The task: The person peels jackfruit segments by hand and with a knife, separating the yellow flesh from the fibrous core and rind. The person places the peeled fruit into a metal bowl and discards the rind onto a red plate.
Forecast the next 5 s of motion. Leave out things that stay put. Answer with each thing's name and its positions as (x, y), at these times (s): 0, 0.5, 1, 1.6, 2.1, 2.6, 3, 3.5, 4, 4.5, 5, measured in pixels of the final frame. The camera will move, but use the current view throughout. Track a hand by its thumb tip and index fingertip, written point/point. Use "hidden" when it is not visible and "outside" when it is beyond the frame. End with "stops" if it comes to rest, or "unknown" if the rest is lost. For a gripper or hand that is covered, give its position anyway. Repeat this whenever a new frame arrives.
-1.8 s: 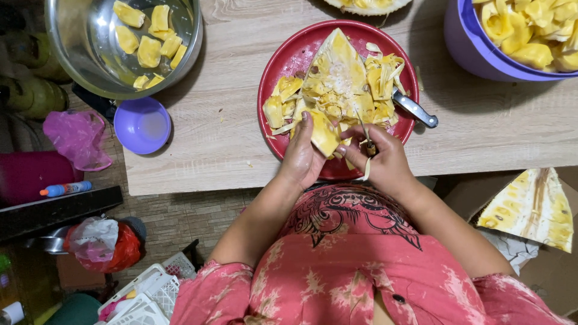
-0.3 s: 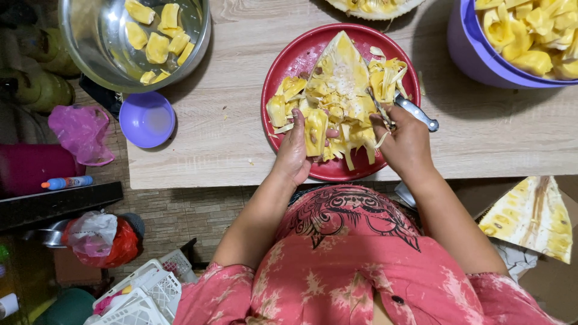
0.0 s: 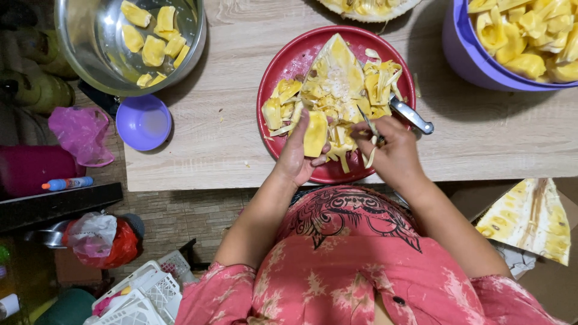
small black-handled paring knife: (371, 128) (379, 122) (393, 88) (380, 94) (382, 99) stops
small yellow jackfruit pod: (315, 134) (341, 138) (279, 137) outside stops
left hand: (300, 107)/(331, 119) (339, 114)/(356, 123) (269, 116)/(275, 120) (273, 84)/(273, 69) (309, 113)/(306, 112) (303, 112)/(304, 106) (322, 116)/(322, 116) (325, 117)/(324, 118) (337, 123)/(337, 125) (313, 120)/(319, 113) (320, 122)/(321, 110)
right hand: (352, 138)/(354, 125) (358, 129)/(361, 126) (391, 96)/(392, 86) (373, 108)/(375, 90) (319, 116)/(322, 110) (321, 124)/(321, 120) (327, 129)/(337, 122) (332, 130)/(338, 138) (335, 135)/(340, 139) (331, 129)/(339, 136) (329, 129)/(337, 135)

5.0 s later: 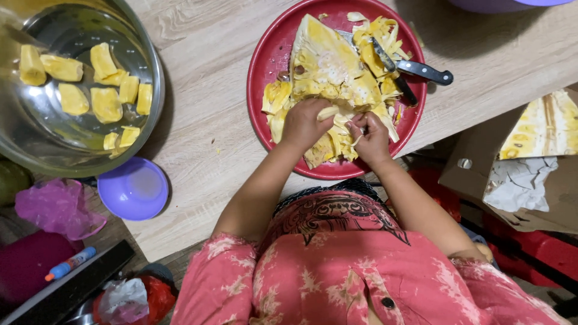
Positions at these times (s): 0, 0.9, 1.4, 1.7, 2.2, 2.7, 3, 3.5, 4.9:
small black-handled paring knife: (395, 72) (395, 72) (395, 72) (395, 72) (390, 63) (394, 73) (379, 103) (375, 99) (407, 46)
slender yellow jackfruit pod: (329, 112) (283, 98) (291, 119) (304, 119) (327, 107) (343, 114) (345, 106) (367, 109) (355, 131)
left hand: (336, 121)/(332, 108) (290, 97)/(286, 90) (297, 116)/(294, 109) (315, 117)/(311, 109) (334, 112)/(322, 100) (323, 98)/(332, 100) (326, 90)/(328, 95) (353, 90)/(350, 93) (344, 111)/(353, 100)
right hand: (346, 123)/(357, 126) (352, 120)/(365, 120) (311, 130)/(313, 114) (331, 119)/(324, 108) (401, 82)/(396, 60) (392, 79)/(402, 48) (402, 104)/(368, 79) (393, 103)/(380, 84) (423, 22)/(412, 6)

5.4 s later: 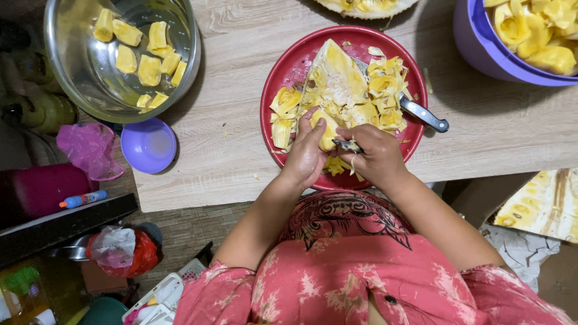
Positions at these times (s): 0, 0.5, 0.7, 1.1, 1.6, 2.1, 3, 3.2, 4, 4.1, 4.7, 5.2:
small black-handled paring knife: (348, 145) (403, 91) (393, 105) (401, 91) (401, 106) stops
slender yellow jackfruit pod: (325, 131) (331, 140) (327, 135) (150, 62) (144, 37) stops
large yellow jackfruit pod: hidden hidden hidden hidden hidden hidden hidden hidden hidden hidden (417, 145) (345, 137)
left hand: (320, 118)/(319, 107) (340, 153)/(341, 125) (330, 146)/(333, 118) (144, 73)/(140, 70) (345, 132)/(349, 125) (349, 133)/(346, 128) (344, 127)/(346, 123) (345, 131)/(344, 125) (352, 125)/(350, 121) (351, 123)/(350, 118) (369, 133)/(370, 126) (345, 142)/(342, 120)
right hand: (335, 146)/(338, 135) (392, 90)/(394, 68) (379, 102)/(384, 82) (398, 107)/(410, 78) (351, 130)/(362, 115) (350, 123)/(361, 102) (351, 133)/(360, 124) (350, 135)/(360, 121) (366, 130)/(361, 121) (368, 131)/(362, 122) (428, 142)/(442, 123) (391, 132)/(406, 110)

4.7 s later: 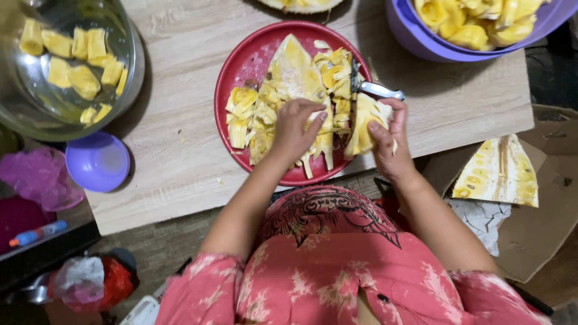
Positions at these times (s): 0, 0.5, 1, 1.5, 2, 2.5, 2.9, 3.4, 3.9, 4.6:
small black-handled paring knife: (354, 88) (357, 89) (334, 111) (302, 66) (272, 111) (284, 99) (298, 92) (273, 103) (294, 90) (244, 147)
large yellow jackfruit pod: (367, 124) (301, 124) (283, 123) (270, 147) (229, 143) (247, 142) (204, 134) (225, 130) (218, 137) (214, 143)
left hand: (323, 117)/(323, 111) (301, 129)/(296, 108) (284, 132)/(272, 116) (264, 154)/(264, 123) (252, 165)/(221, 122) (265, 168)/(243, 117) (196, 142)/(206, 110) (242, 149)/(209, 106) (185, 144)/(222, 108) (201, 178)/(203, 116)
right hand: (375, 119)/(387, 100) (347, 116)/(357, 93) (303, 133)/(315, 112) (284, 83)/(294, 80) (242, 151)/(243, 127) (258, 120)/(259, 122) (266, 115)/(275, 111) (240, 131)/(246, 124) (269, 119)/(289, 87) (236, 157)/(215, 130)

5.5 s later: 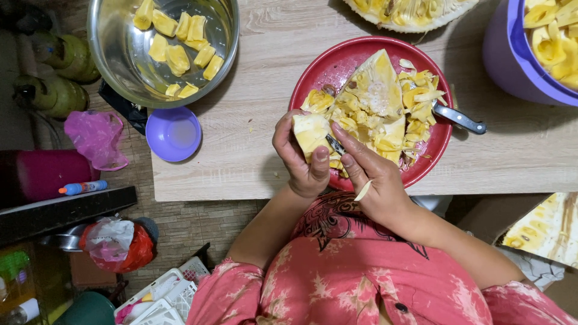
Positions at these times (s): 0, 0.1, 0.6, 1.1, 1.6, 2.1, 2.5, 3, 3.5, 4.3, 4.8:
small black-handled paring knife: (337, 146) (337, 144) (342, 146) (335, 133) (354, 127) (376, 121) (366, 141) (350, 143) (380, 128) (342, 142) (342, 137)
large yellow jackfruit pod: (312, 135) (312, 134) (317, 128) (329, 144) (334, 142) (295, 130) (306, 128) (326, 137) (322, 134) (319, 125) (316, 124)
left hand: (324, 149)/(289, 115) (326, 147)/(291, 116) (318, 142)/(302, 109) (340, 155)/(319, 127) (330, 149)/(325, 122) (267, 115)/(292, 100) (282, 119)/(296, 107) (311, 131)/(313, 114) (297, 117)/(321, 110) (305, 120)/(302, 103) (302, 125)/(296, 106)
right hand: (346, 157)/(334, 128) (343, 156)/(333, 126) (356, 154)/(340, 120) (348, 143)/(343, 121) (362, 128)/(358, 128) (382, 111)/(382, 121) (346, 146)/(359, 118) (341, 141)/(345, 128) (358, 127)/(359, 121) (355, 154)/(340, 128) (352, 151)/(339, 123)

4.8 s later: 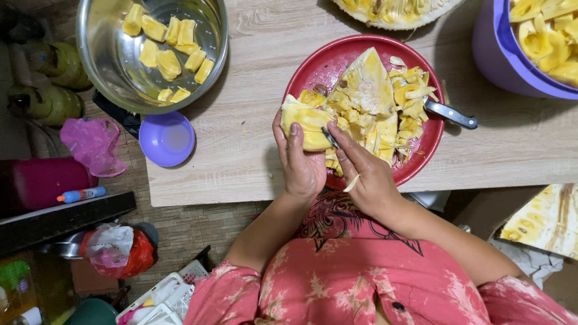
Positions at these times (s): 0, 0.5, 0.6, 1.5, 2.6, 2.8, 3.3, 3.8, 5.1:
small black-handled paring knife: (331, 138) (401, 108) (394, 110) (414, 114) (361, 141) (359, 144) (416, 121) (399, 144) (424, 112)
large yellow jackfruit pod: (306, 125) (314, 133) (319, 136) (335, 154) (339, 145) (341, 150) (324, 144) (350, 144) (174, 66)
left hand: (291, 127)/(286, 107) (304, 129)/(299, 108) (310, 129)/(304, 111) (323, 142)/(341, 126) (345, 147)/(339, 130) (346, 150)/(343, 141) (332, 160)/(311, 119) (355, 160)/(346, 121) (163, 46)/(157, 47)
right hand: (341, 152)/(328, 124) (404, 106)/(402, 85) (396, 113)/(387, 104) (397, 117)/(420, 98) (390, 156)/(367, 138) (383, 154)/(364, 141) (422, 112)/(416, 110) (365, 166)/(379, 124) (415, 123)/(428, 108)

